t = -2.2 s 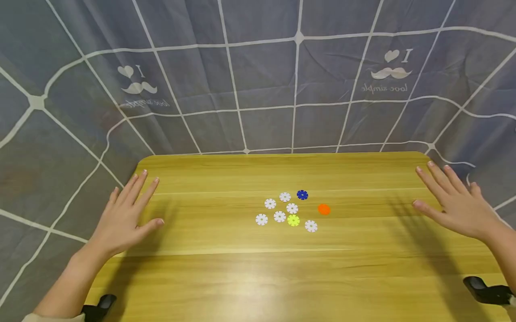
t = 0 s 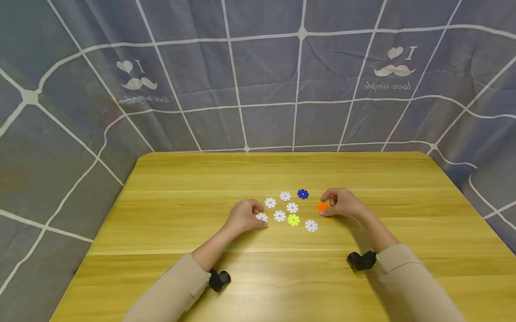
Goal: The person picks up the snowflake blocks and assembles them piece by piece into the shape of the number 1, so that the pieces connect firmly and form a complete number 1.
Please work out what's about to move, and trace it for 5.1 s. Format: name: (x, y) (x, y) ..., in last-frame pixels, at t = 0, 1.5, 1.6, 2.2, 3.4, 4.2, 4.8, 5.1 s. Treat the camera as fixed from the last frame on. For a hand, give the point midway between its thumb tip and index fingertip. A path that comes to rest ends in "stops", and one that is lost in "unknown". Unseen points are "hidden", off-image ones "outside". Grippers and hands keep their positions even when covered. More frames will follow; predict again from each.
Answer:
white snowflake block: (262, 217) (277, 221) (278, 221) (276, 222) (277, 225) (276, 231) (277, 239) (274, 236)
orange snowflake block: (323, 207) (298, 205) (294, 206) (288, 213) (282, 217) (281, 222) (282, 227) (279, 223)
left hand: (263, 219) (275, 220) (276, 220) (275, 219) (274, 223) (276, 223) (280, 229) (277, 226)
right hand: (320, 209) (297, 205) (294, 205) (287, 213) (282, 221) (281, 220) (279, 225) (285, 219)

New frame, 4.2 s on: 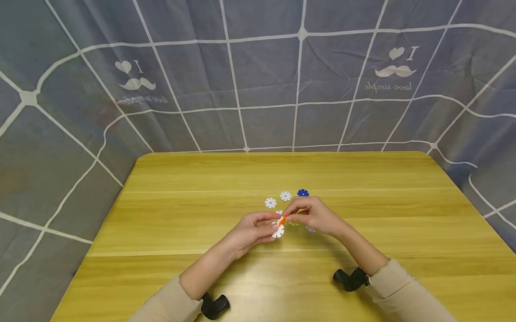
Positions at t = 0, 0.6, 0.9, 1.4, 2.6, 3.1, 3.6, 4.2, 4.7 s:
white snowflake block: (311, 229) (311, 229) (311, 229) (311, 229) (311, 226) (309, 227) (301, 222) (285, 217) (285, 216)
right hand: (282, 219) (280, 225) (286, 218) (301, 220) (308, 228) (306, 226) (298, 221) (282, 214) (279, 213)

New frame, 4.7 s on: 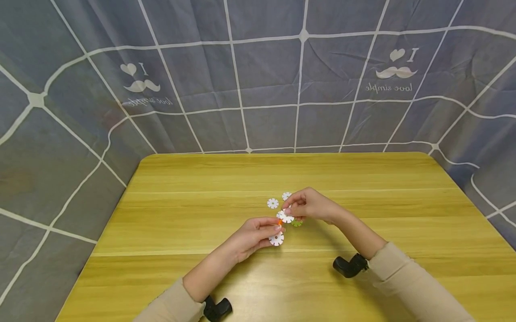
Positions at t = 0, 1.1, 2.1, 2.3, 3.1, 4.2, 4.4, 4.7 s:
right hand: (282, 213) (282, 213) (285, 209) (284, 208) (283, 211) (289, 209) (294, 204) (305, 198)

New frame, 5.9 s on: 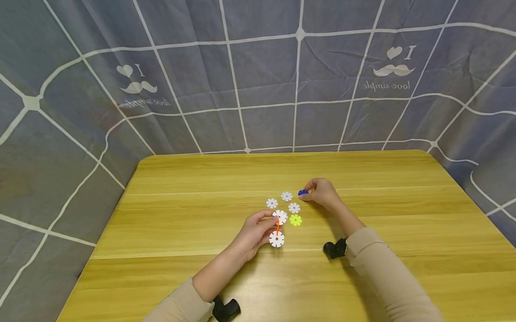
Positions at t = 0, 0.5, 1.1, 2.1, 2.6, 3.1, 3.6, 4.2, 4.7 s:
blue snowflake block: (303, 192) (304, 197) (305, 197) (290, 200) (287, 201) (284, 205) (283, 209) (283, 209) (285, 206)
right hand: (301, 195) (303, 197) (301, 195) (288, 197) (283, 200) (281, 202) stops

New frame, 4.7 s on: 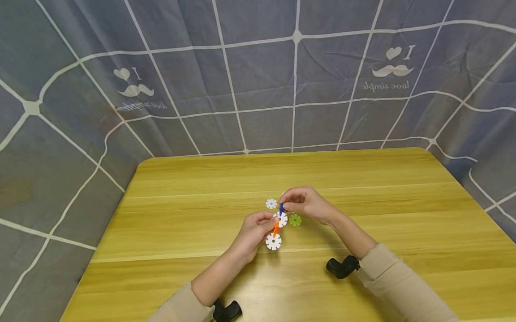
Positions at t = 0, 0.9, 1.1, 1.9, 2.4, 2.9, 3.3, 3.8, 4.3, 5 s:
white snowflake block: (273, 241) (275, 250) (275, 250) (274, 248) (274, 248) (274, 249) stops
orange snowflake block: (276, 230) (277, 237) (277, 237) (275, 236) (274, 237) (275, 237) stops
white snowflake block: (281, 219) (280, 227) (280, 227) (277, 226) (276, 226) (277, 227) stops
yellow-green snowflake block: (295, 220) (295, 220) (295, 220) (295, 220) (295, 220) (295, 219) (297, 223) (295, 222) (292, 213) (283, 206)
right hand: (279, 207) (276, 213) (275, 213) (292, 206) (297, 218) (295, 223) (296, 224) (293, 221) (290, 213) (282, 205)

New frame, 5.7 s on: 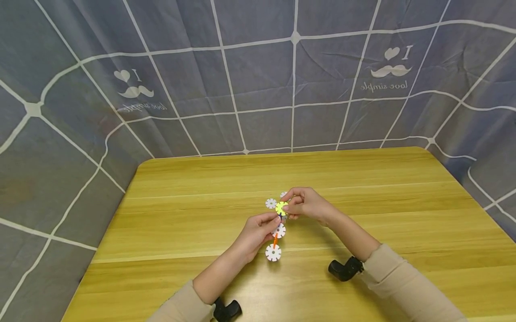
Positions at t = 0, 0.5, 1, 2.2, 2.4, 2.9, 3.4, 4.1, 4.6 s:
white snowflake block: (279, 231) (277, 230) (275, 231) (275, 231) (274, 232) (273, 234) (274, 235) (272, 236) (271, 238)
blue snowflake block: (281, 218) (280, 219) (279, 219) (277, 220) (275, 221) (274, 224) stops
yellow-green snowflake block: (281, 208) (281, 208) (280, 209) (278, 209) (277, 211) (276, 213) stops
right hand: (280, 207) (279, 207) (279, 207) (279, 208) (277, 209) (277, 211) (277, 211) (289, 202) (292, 205)

